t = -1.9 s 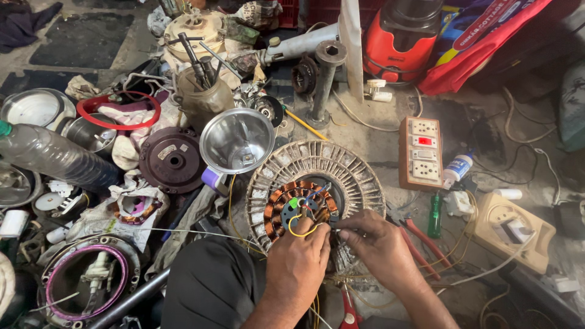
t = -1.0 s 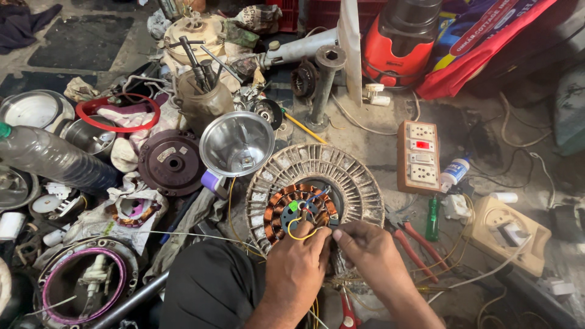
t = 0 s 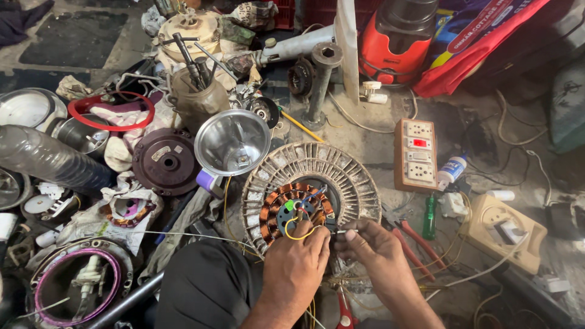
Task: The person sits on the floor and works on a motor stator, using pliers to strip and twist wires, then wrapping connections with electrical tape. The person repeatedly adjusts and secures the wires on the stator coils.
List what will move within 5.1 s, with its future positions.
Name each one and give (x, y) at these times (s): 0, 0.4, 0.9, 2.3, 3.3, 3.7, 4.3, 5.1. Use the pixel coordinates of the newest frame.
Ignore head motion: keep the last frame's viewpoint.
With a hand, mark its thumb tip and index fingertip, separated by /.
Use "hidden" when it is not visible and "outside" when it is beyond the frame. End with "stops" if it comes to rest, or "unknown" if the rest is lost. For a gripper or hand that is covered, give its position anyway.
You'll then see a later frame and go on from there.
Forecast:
left hand: (330, 241)/(323, 237) (330, 242)/(323, 238) (330, 242)/(323, 239) (329, 241)/(323, 238) (322, 237)/(323, 211) (323, 238)/(326, 228) (322, 244)/(327, 228) (319, 249)/(317, 230)
right hand: (349, 234)/(346, 232) (348, 235)/(342, 233) (347, 235)/(342, 234) (340, 238)/(337, 234) (335, 237)/(335, 235) (335, 238)/(334, 234) (339, 238)/(337, 235) (341, 245)/(335, 232)

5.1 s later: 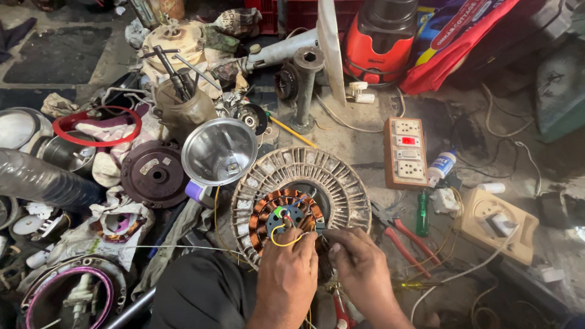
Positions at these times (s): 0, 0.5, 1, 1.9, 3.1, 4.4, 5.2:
copper-wound motor stator: (286, 220) (286, 220) (286, 220) (285, 222) (284, 217) (288, 241) (280, 238)
left hand: (314, 253)/(312, 234) (314, 250)/(312, 236) (315, 253)/(316, 230) (309, 264)/(310, 233) (282, 211)/(272, 204) (286, 247)/(278, 214) (281, 246)/(270, 215)
right hand: (336, 247)/(329, 234) (333, 247)/(326, 232) (337, 248)/(335, 227) (332, 257)/(321, 235) (329, 243)/(334, 216) (280, 277)/(318, 206) (302, 255)/(291, 228)

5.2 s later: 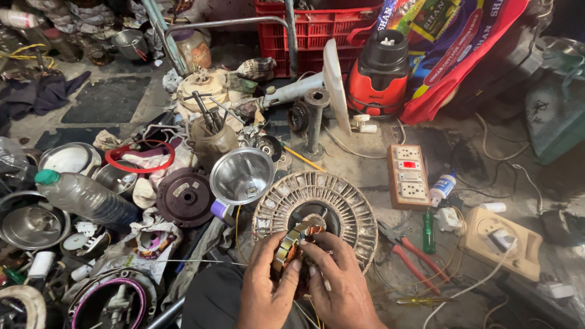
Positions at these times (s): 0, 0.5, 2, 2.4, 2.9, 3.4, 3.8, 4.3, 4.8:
copper-wound motor stator: (294, 253) (303, 256) (316, 259) (317, 259) (324, 262) (342, 273) (365, 270) (364, 269) (357, 265)
red-handled scissors: hidden hidden hidden (409, 328) (348, 327) stops
left hand: (295, 261)/(286, 232) (309, 270)/(297, 235) (335, 271)/(305, 240) (333, 273)/(309, 243) (339, 278)/(316, 246) (325, 278)/(325, 253) (345, 275)/(357, 253) (341, 274)/(354, 256) (344, 270)/(350, 260)
right hand: (316, 271)/(305, 244) (317, 278)/(315, 249) (344, 305)/(341, 298) (355, 306)/(353, 297) (349, 266)/(354, 249) (372, 268)/(367, 266) (401, 259)/(394, 250) (397, 270)/(394, 257) (377, 287)/(381, 267)

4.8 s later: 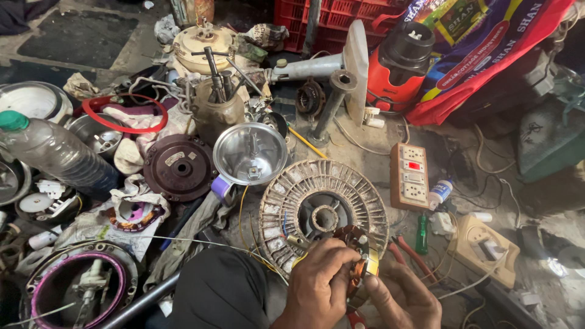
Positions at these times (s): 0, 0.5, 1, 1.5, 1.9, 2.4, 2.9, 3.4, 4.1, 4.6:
copper-wound motor stator: (355, 260) (353, 255) (353, 261) (355, 261) (356, 265) (354, 271) (353, 275) (351, 274) (351, 273) (348, 265)
left hand: (346, 264)/(355, 255) (361, 289)/(358, 259) (355, 294)/(354, 269) (361, 297)/(362, 261) (362, 306)/(363, 272) (359, 317)/(356, 290) (356, 318)/(355, 285) (356, 317)/(359, 286) (356, 316)/(360, 286) (344, 309)/(357, 270)
right hand: (369, 282)/(372, 262) (372, 281)/(371, 268) (369, 287)/(370, 278) (372, 287)/(371, 276) (371, 293)/(371, 283) (372, 308)/(372, 295) (368, 310)/(389, 280) (366, 309)/(376, 285) (365, 309)/(375, 281) (364, 301)/(383, 263)

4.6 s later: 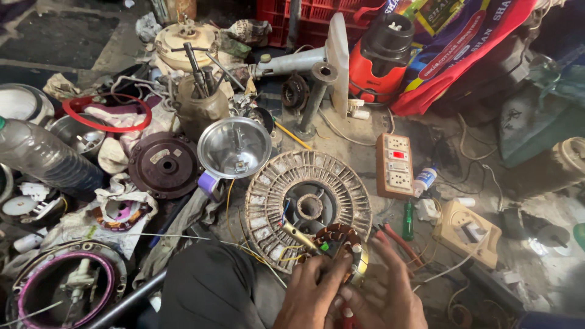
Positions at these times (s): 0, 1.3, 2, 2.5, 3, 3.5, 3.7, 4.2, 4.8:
copper-wound motor stator: (337, 254) (328, 270) (302, 226) (298, 222) (299, 223) (301, 223) (301, 222) (295, 215) (295, 216)
left hand: (335, 296)/(345, 258) (315, 269)/(306, 247) (309, 223)/(305, 209) (306, 221)/(304, 210) (310, 223)/(308, 209) (315, 218)/(312, 198) (312, 224)/(309, 198) (318, 249)/(312, 243) (316, 248)/(310, 239)
right hand: (353, 289)/(371, 251) (361, 303)/(354, 289) (360, 270)/(354, 256) (335, 255)/(333, 238) (328, 253)/(329, 247) (332, 247)/(334, 244) (334, 245)/(333, 243) (329, 246)/(326, 242) (332, 250)/(325, 234)

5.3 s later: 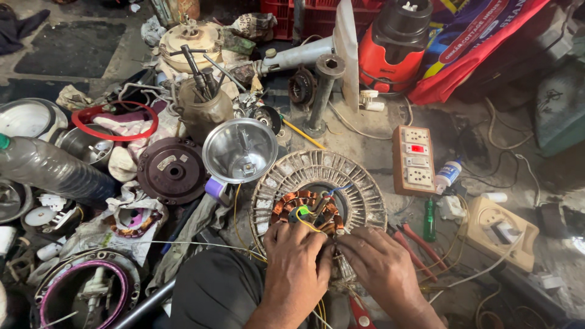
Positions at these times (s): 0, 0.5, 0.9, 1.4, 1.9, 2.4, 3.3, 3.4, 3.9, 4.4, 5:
right hand: (346, 254)/(342, 239) (353, 248)/(349, 236) (361, 250)/(359, 242) (360, 255)/(356, 247) (354, 249)/(354, 236) (350, 252)/(346, 241) (344, 250)/(341, 246) (348, 253)/(346, 243) (352, 256)/(355, 246) (350, 254)/(353, 247) (345, 250)/(343, 247)

